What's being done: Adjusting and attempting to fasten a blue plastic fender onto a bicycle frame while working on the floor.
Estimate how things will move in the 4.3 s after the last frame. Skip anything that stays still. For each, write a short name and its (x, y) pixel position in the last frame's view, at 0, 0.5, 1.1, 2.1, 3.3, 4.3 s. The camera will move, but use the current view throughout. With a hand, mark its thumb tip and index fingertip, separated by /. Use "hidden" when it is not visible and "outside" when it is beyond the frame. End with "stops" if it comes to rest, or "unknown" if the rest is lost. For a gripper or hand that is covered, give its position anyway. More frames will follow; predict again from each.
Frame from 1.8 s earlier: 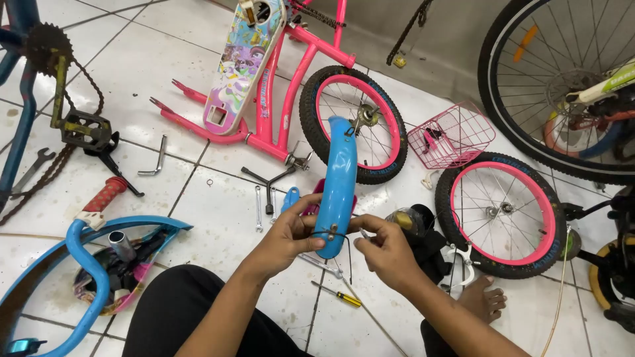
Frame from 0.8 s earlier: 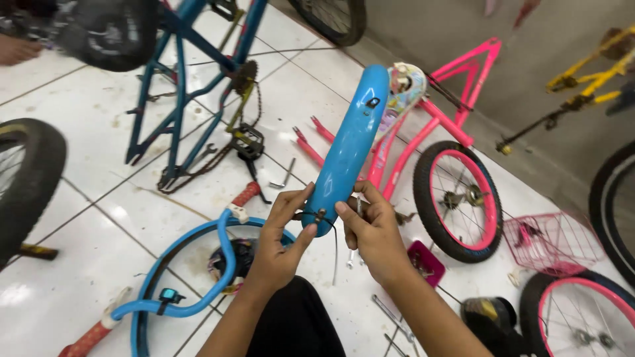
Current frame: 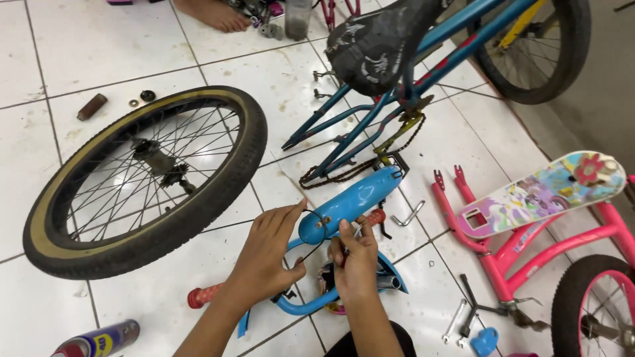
short blue fender with wire stay: (351, 202) (318, 208) (319, 202) (324, 192) stops
long blue fender: (296, 244) (296, 244) (296, 244) (309, 231) (429, 219) outside
blue handlebar with red grips: (321, 301) (321, 301) (321, 301) (335, 268) (316, 260) (305, 249)
small red-handled screwdriver: hidden (319, 228) (322, 231) hidden hidden outside
left hand: (301, 269)/(305, 202) (250, 250)/(282, 202) (260, 248)/(275, 210) (334, 275)/(325, 266) (320, 258)/(308, 247) outside
right hand: (345, 223)/(350, 216) (307, 226)/(309, 225) (310, 237)/(309, 235) (379, 247)/(381, 241) (493, 312)/(499, 299) outside

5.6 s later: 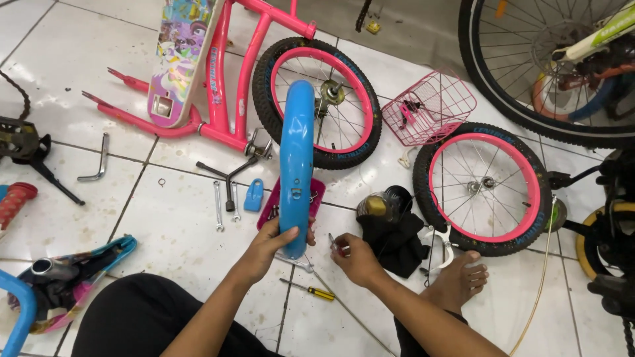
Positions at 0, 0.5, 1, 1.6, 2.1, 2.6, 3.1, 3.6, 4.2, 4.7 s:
long blue fender: (297, 167) (291, 166) (288, 163) (278, 161) (274, 163) (277, 164) (290, 161) (302, 164) (315, 171) (300, 206)
black U-shaped wire fender stay: (431, 256) (431, 256) (432, 247) (438, 205) (348, 228) (316, 220) (321, 215) (353, 202) (384, 170) (342, 186)
left hand: (299, 226)/(312, 226) (293, 223)/(310, 227) (291, 225)/(308, 222) (287, 217)/(305, 210) (281, 211)/(300, 201) (288, 225)/(301, 204) (308, 246)/(310, 226) (303, 248)/(306, 241) (278, 254)/(284, 243) (227, 273)/(223, 271)
right hand: (335, 256)/(337, 244) (376, 262)/(385, 274) (371, 248)/(376, 246) (362, 249)/(366, 246) (328, 284)/(326, 278) (328, 286)/(324, 283) (334, 281)/(330, 278) (345, 260)/(346, 256) (370, 255)/(370, 251) (370, 220)/(409, 194)

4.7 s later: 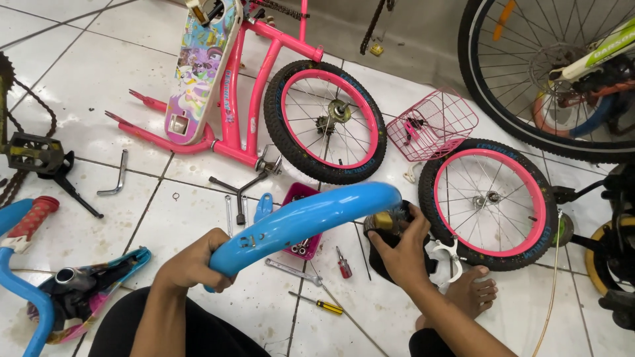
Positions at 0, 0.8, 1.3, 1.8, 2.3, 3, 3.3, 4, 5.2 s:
long blue fender: (303, 218) (311, 160) (344, 148) (339, 153) (287, 170) (248, 160) (252, 164) (229, 156) (249, 161)
left hand: (230, 285)/(226, 282) (216, 200)/(177, 166) (296, 248)/(299, 209) (314, 264)/(324, 233) (293, 234)/(311, 237) (250, 217)/(264, 199) (259, 222)/(268, 214) (245, 215)/(235, 199) (271, 220)/(259, 188)
right hand: (371, 232)/(409, 206) (368, 249)/(366, 227) (330, 249)/(343, 249) (306, 246)/(319, 236) (305, 233)/(305, 220) (327, 263)/(325, 258) (335, 233)/(324, 230) (323, 220)/(314, 205) (316, 211)/(311, 198)

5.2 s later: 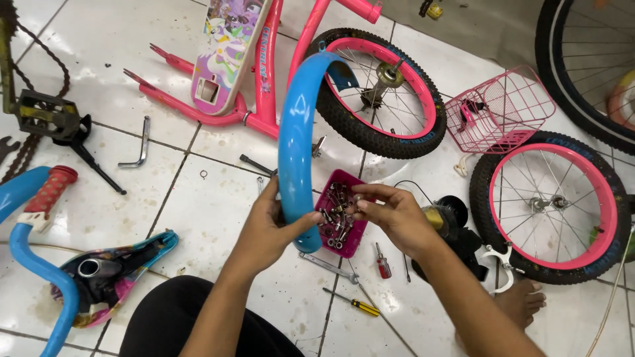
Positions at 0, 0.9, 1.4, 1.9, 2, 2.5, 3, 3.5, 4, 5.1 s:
long blue fender: (296, 147) (331, 171) (335, 170) (335, 177) (334, 177) (332, 173) stops
small metal bolt with nut: (354, 203) (376, 257) (370, 260) (368, 260) (368, 259) (369, 255) stops
left hand: (319, 218)/(302, 176) (349, 241)/(351, 215) (352, 241)/(342, 206) (357, 265)/(366, 249) (363, 264)/(368, 247) (367, 260)/(370, 252) (367, 255)/(368, 251) (366, 254)/(367, 248) stops
right hand: (360, 206)/(354, 189) (379, 273)/(377, 246) (373, 276)/(368, 252) (375, 273)/(374, 251) (376, 272)/(374, 249) (369, 269)/(370, 247) (366, 271)/(368, 251) stops

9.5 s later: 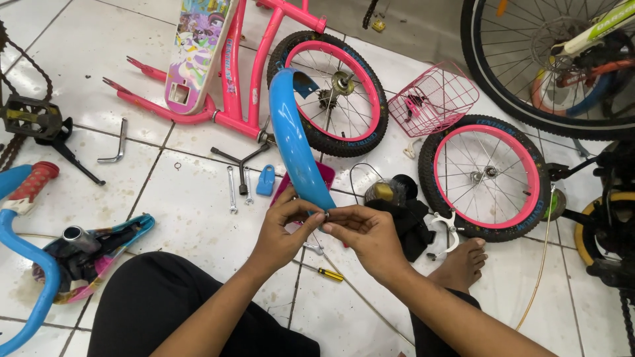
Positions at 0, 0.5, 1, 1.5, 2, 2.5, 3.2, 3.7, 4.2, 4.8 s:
long blue fender: (293, 145) (293, 146) (293, 146) (292, 145) (292, 146) (293, 146) (293, 147) (293, 149) (291, 149) (283, 158)
small metal bolt with nut: (326, 215) (326, 216) (326, 216) (327, 217) (324, 217) (328, 213) (339, 211) hidden hidden hidden
left hand: (324, 216)/(324, 214) (324, 216)/(325, 211) (324, 215)/(321, 216) (327, 223)/(323, 216) (326, 223)/(323, 215) (325, 217)/(322, 216) (322, 216)/(323, 216) (325, 219)/(328, 222) (316, 211)/(323, 221) (314, 229)/(313, 234)
right hand: (326, 231)/(328, 214) (328, 232)/(328, 215) (326, 233)/(328, 216) (327, 231)/(329, 215) (327, 234)/(327, 218) (328, 226)/(331, 208) (344, 211)/(336, 205) (325, 232)/(324, 220) (333, 218)/(334, 216) (341, 224)/(339, 224)

